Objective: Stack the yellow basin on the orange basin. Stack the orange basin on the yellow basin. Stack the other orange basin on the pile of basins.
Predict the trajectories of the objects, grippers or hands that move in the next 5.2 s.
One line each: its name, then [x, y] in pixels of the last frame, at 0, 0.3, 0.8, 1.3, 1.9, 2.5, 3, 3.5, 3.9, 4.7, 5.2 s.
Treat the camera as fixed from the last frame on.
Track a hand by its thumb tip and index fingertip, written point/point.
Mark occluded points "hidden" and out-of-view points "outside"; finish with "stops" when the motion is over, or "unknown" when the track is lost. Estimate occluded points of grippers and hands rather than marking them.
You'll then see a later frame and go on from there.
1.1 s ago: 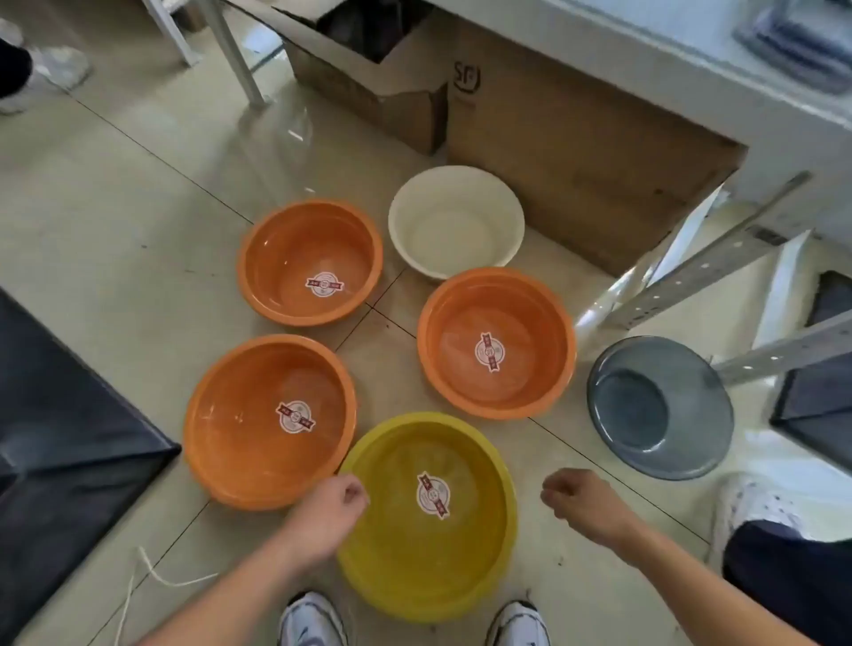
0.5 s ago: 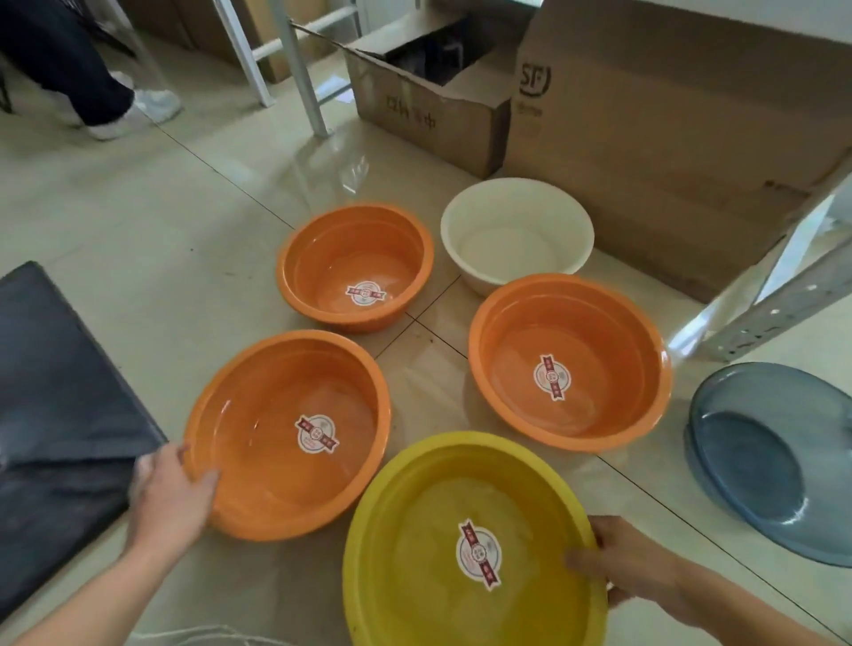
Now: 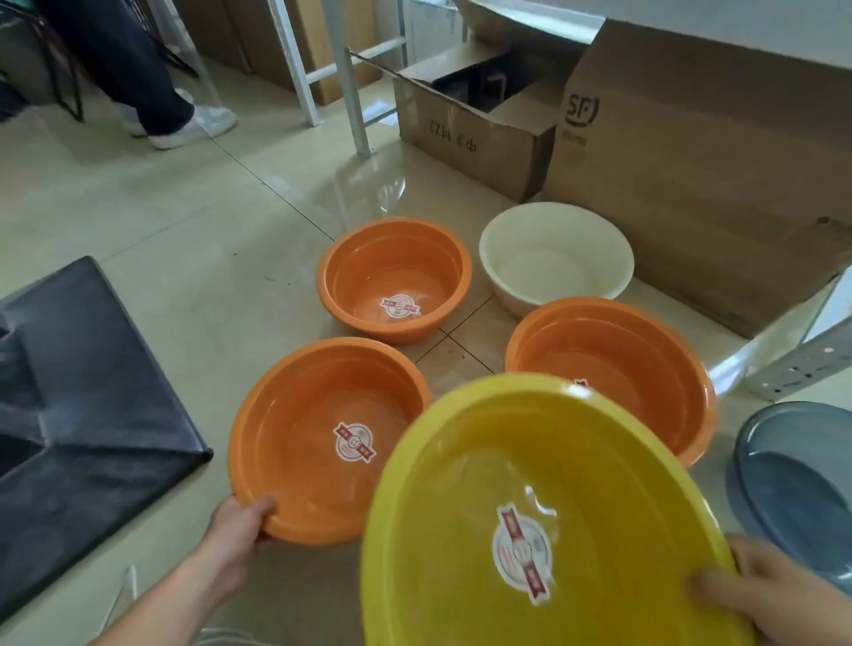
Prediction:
yellow basin: [546, 539] [395, 410] [414, 467] [451, 475] [451, 475] hidden hidden hidden hidden hidden hidden
orange basin: [615, 366] [615, 366] [615, 366] [612, 387] [542, 335] [466, 452] [470, 453] [470, 453] [470, 453] hidden hidden
orange basin: [394, 280] [394, 280] [394, 280] [394, 280] [394, 280] [394, 280] [394, 280] [373, 235] [449, 351] [464, 458] [462, 447]
right hand: [682, 635]/[660, 599] [514, 448]/[501, 440] [504, 496]/[524, 525] [642, 457]/[639, 451] [651, 412]/[634, 406] [553, 468]/[570, 451] [547, 493]/[562, 472] [549, 492]/[554, 474] [565, 440]/[546, 462] [599, 369]/[574, 398] [572, 280]/[565, 305]

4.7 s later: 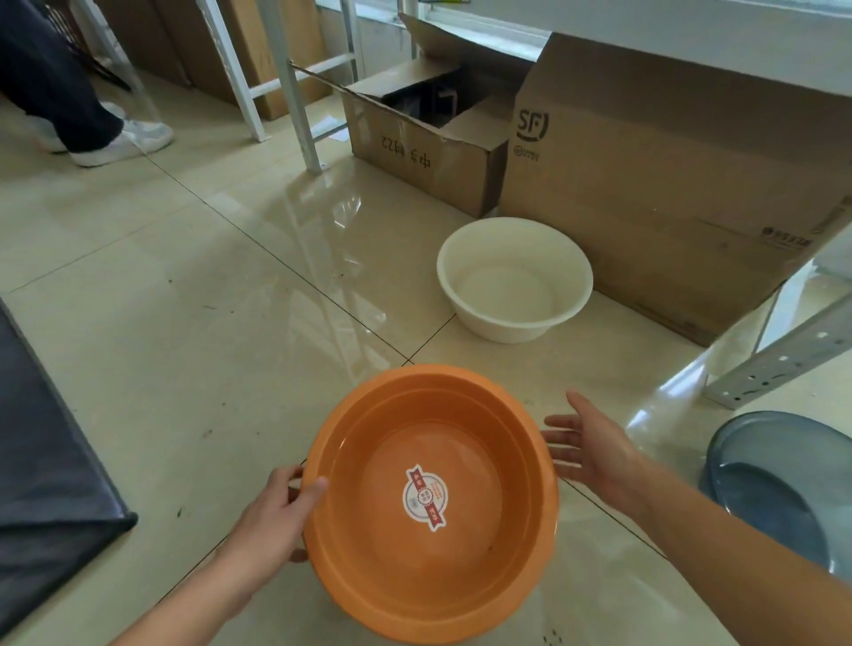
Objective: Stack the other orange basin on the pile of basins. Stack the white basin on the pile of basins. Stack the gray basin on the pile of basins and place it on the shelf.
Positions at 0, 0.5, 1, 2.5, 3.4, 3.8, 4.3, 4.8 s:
white basin: [514, 278] [514, 278] [525, 274] [464, 493] [532, 527] [532, 527] [532, 527] [536, 476]
translucent gray basin: [783, 482] [783, 482] [783, 482] [783, 482] [637, 393] [516, 488] [522, 493] [524, 460]
right hand: [567, 393]/[542, 424] [533, 298]/[528, 324] [552, 313]/[555, 311] [732, 548]/[701, 563] [754, 493]/[724, 487] [623, 519]/[625, 500] [650, 532]/[655, 536] [641, 542]/[612, 536]

